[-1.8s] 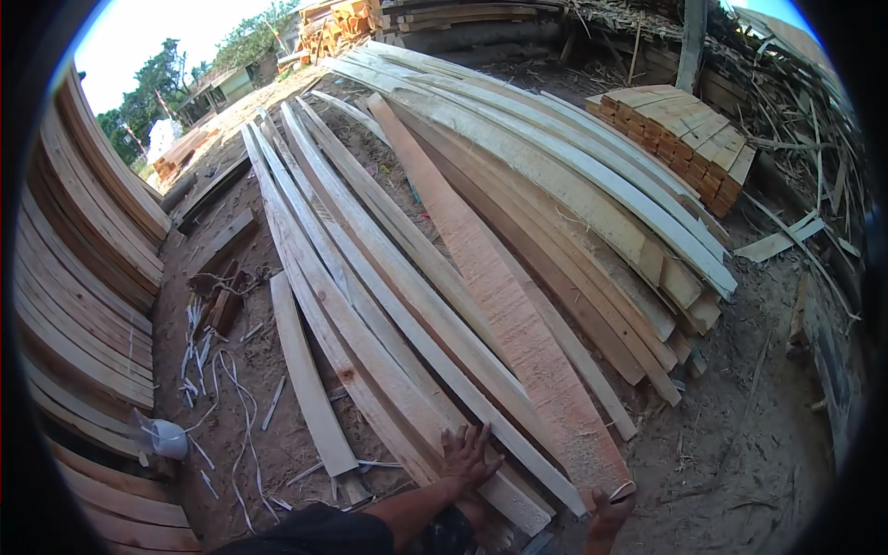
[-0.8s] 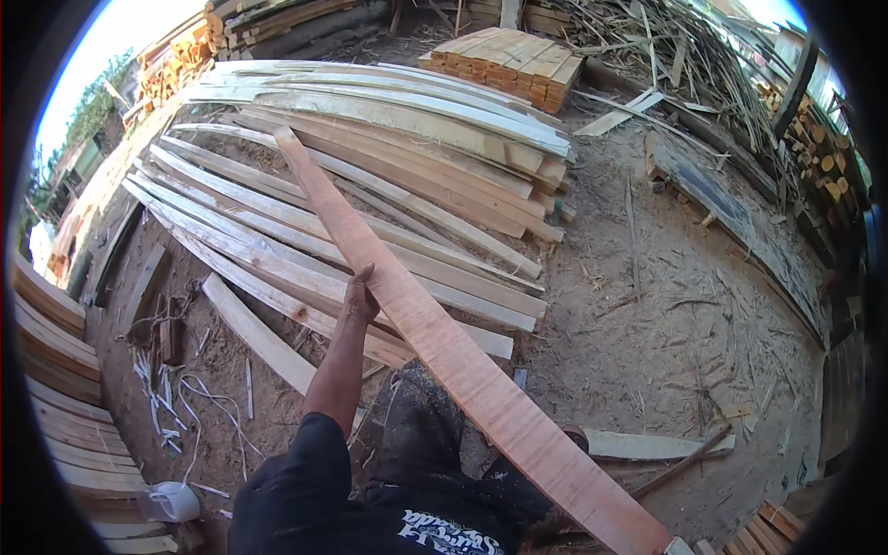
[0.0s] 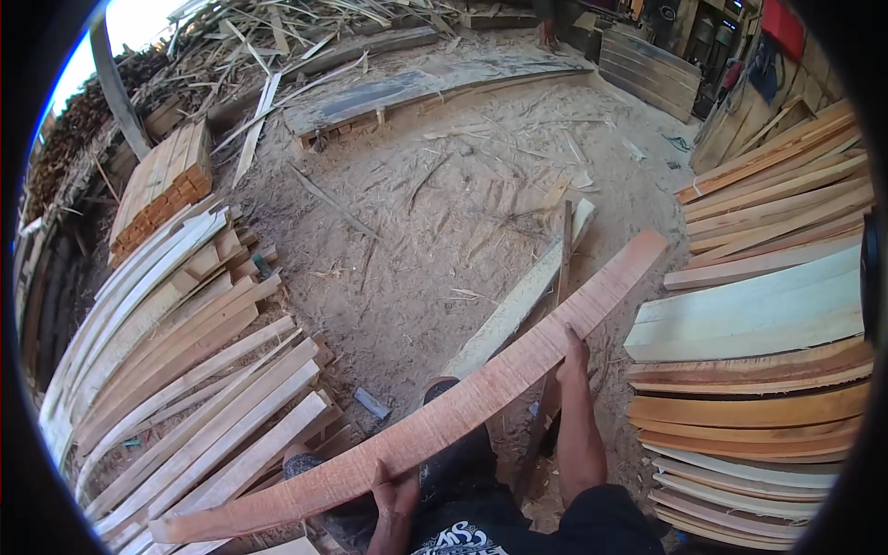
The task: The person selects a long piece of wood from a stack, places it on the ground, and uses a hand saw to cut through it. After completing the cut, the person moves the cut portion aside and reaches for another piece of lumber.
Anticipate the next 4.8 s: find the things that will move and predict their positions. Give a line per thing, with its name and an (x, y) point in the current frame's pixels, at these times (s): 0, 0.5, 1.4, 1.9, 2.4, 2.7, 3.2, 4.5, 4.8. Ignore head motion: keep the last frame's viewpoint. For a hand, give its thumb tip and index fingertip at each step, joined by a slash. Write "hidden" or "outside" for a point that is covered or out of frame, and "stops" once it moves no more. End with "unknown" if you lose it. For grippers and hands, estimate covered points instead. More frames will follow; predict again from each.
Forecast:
long reddish wooden plank: (441, 420) (422, 361) (391, 392) (341, 461) (342, 459) (360, 434) (355, 445) (349, 459) (336, 426)
thin dark measuring stick: (559, 326) (559, 327) (535, 335) (438, 344) (405, 351) (428, 331) (422, 346) (418, 355) (427, 357)
hand saw with wooden handle: (551, 434) (551, 434) (551, 434) (551, 434) (551, 434) (551, 434) (561, 423) (348, 473) (377, 491)
left hand: (372, 462)/(382, 448) (374, 413)/(402, 407) (295, 492)/(279, 502) (301, 488)/(288, 499) (341, 436)/(325, 424) (353, 434)/(340, 425) (350, 443)/(333, 435) (333, 435)/(328, 447) (317, 409)/(314, 428)
right hand: (569, 325)/(568, 321) (529, 410)/(550, 409) (525, 392)/(522, 397) (398, 380)/(440, 369) (415, 392)/(435, 376) (530, 432)/(546, 425) (542, 461)/(549, 457) (402, 493)/(398, 474) (453, 523)/(447, 500)

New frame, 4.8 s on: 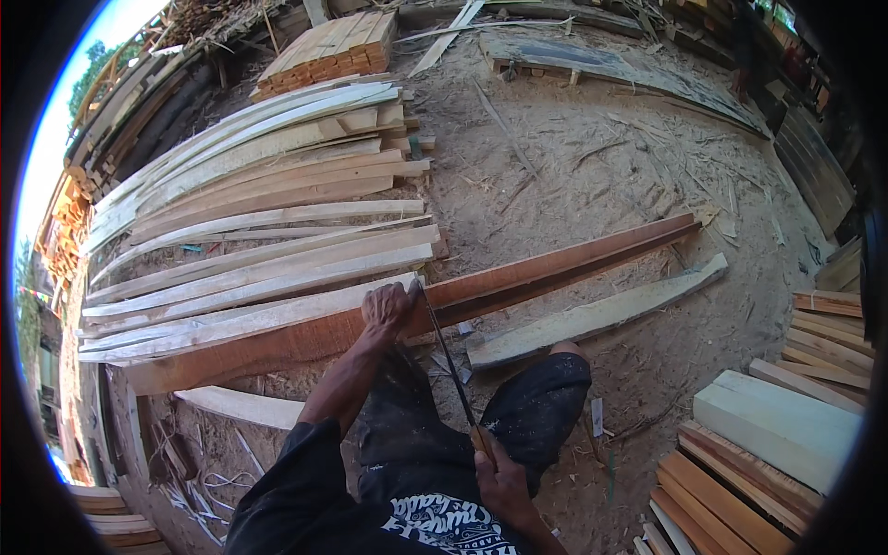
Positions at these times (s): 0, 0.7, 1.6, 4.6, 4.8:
long reddish wooden plank: (423, 311) (429, 304) (424, 315) (472, 304) (474, 305)
hand saw with wooden handle: (455, 375) (423, 293) (460, 386) (500, 396) (500, 396)
left hand: (417, 285)/(399, 302) (415, 281)/(400, 298) (409, 289)/(404, 306) (457, 289)/(431, 301) (455, 287)/(429, 300)
right hand: (484, 458)/(491, 433) (430, 338)/(439, 311) (480, 468)/(487, 437) (616, 373)/(589, 366) (623, 376)/(588, 365)

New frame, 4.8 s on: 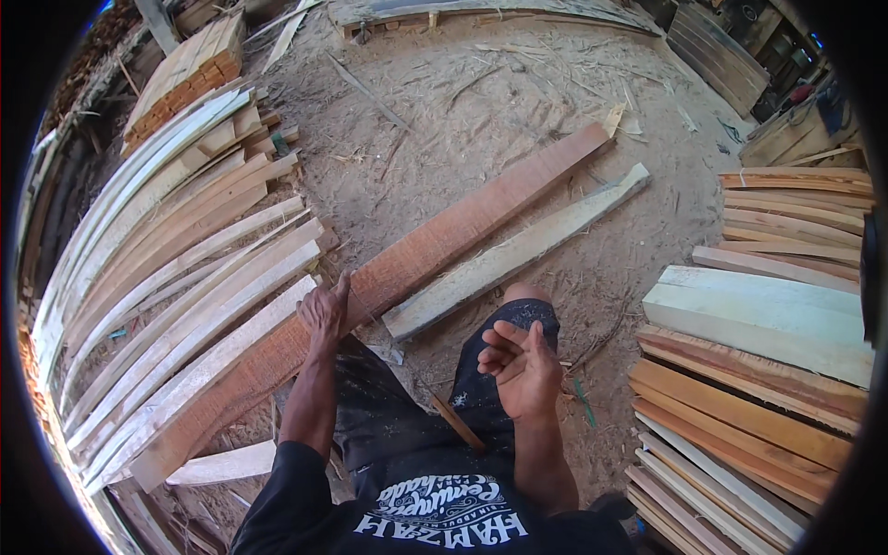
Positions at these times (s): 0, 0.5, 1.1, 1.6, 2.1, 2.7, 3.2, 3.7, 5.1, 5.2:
hand saw with wooden handle: (423, 384) (423, 384) (431, 372) (413, 347) (377, 281) (367, 265) (376, 284) (383, 297) (378, 291) (412, 359)
left hand: (348, 278)/(330, 299) (349, 275)/(330, 298) (371, 271)/(356, 287) (359, 270)/(348, 293) (358, 264)/(344, 278) (355, 266)/(342, 281) (352, 263)/(341, 282) stops
right hand: (545, 327)/(501, 326) (461, 386)/(466, 379) (464, 444)/(467, 410) (455, 438)/(460, 398) (391, 335)/(391, 290) (385, 326)/(383, 287) (398, 345)/(394, 304) (405, 361)/(403, 318) (399, 349)/(394, 309) (435, 419)/(430, 375)

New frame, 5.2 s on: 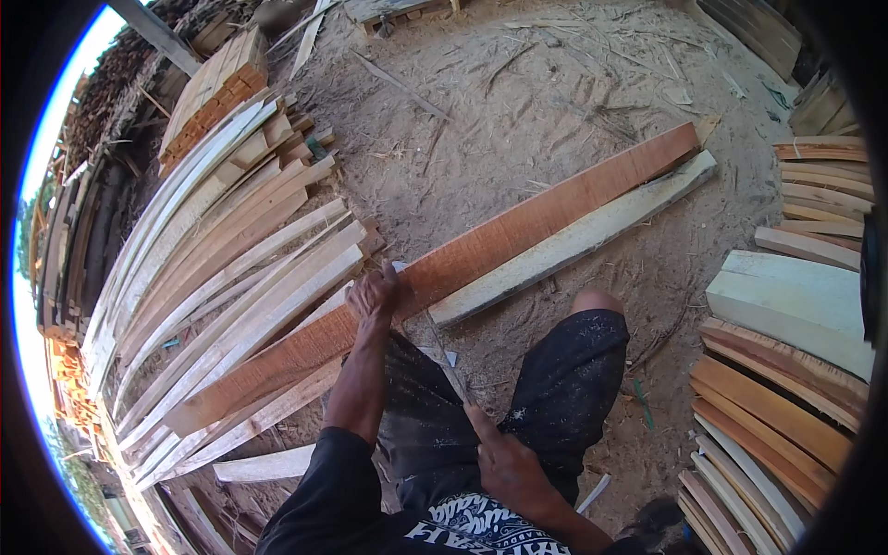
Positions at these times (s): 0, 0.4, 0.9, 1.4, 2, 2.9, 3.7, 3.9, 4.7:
long reddish wooden plank: (427, 280) (429, 280) (424, 282) (422, 282) (420, 281) (422, 283) (424, 272) (422, 266) (506, 217)
hand saw with wooden handle: (452, 375) (432, 323) (446, 362) (464, 394) (460, 372) (472, 413) (424, 300) (441, 334) hidden
left hand: (389, 264)/(383, 285) (389, 265)/(384, 286) (387, 264)/(382, 285) (390, 264)/(384, 286) (388, 262)/(383, 285) (387, 260)/(381, 283) (380, 256)/(373, 274) (374, 260)/(371, 278) (326, 426)/(323, 434)
right hand: (477, 436)/(472, 392) (457, 395)/(453, 352) (474, 426)/(468, 381) (487, 451)/(485, 408) (480, 429)/(473, 384) (504, 492)/(503, 458) (443, 368)/(438, 325) (464, 396)/(468, 357) (612, 366)/(629, 342)

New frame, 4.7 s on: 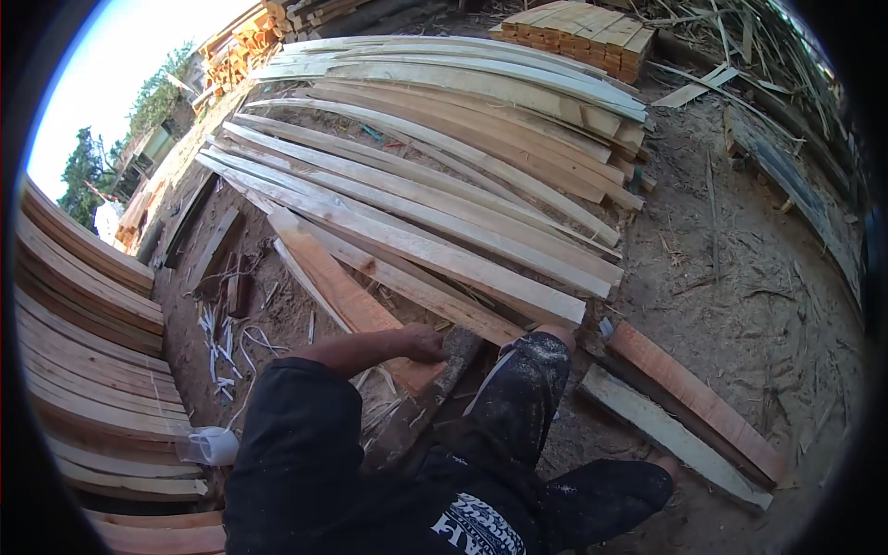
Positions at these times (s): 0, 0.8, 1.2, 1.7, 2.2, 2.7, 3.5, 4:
long reddish wooden plank: (697, 398) (714, 399) (720, 402) (629, 424) (636, 333) outside hidden hidden
reddish plank offcut: (354, 305) (336, 301) stops
left hand: (447, 355)/(430, 352) (615, 359)/(631, 328) (631, 370)/(624, 347) (487, 363)/(481, 385) (400, 386)/(400, 398) (560, 100)/(580, 119) (545, 279)/(523, 257) (538, 293)/(523, 264)
right hand: (626, 538)/(646, 536) outside outside (642, 430)/(630, 408) (565, 366)/(576, 352) (650, 367)/(638, 359) (604, 428)/(601, 426) (610, 200)/(617, 196)

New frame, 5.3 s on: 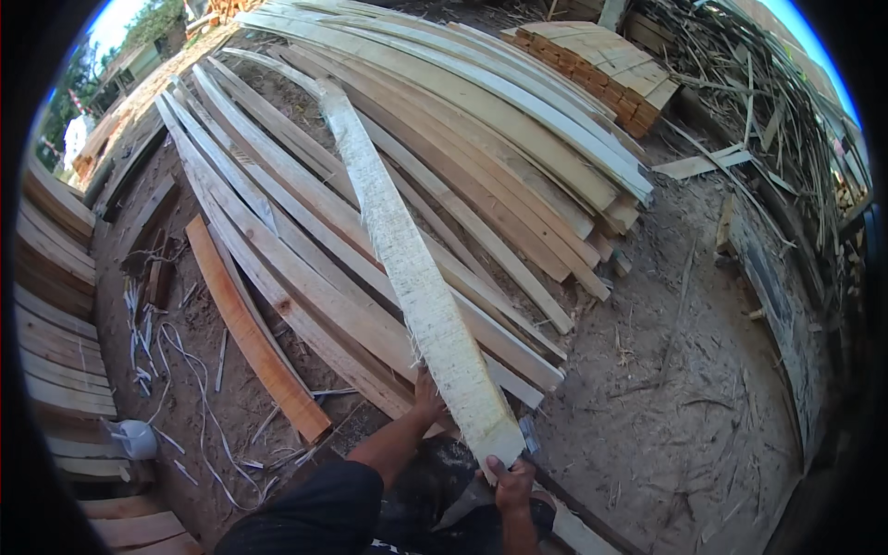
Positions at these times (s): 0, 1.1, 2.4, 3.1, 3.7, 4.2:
hand saw with wooden handle: hidden hidden outside outside (552, 521) outside
pale rough plank with angled end: (413, 284) (365, 374) (457, 482) (433, 448) (445, 447) (458, 449)
left hand: (449, 371)/(453, 360) (375, 414)/(412, 414) (520, 531)/(515, 496) (528, 488)/(504, 473) (563, 495)/(541, 481) (559, 489)/(539, 477)
right hand: (493, 458)/(492, 447) outside outside outside outside outside

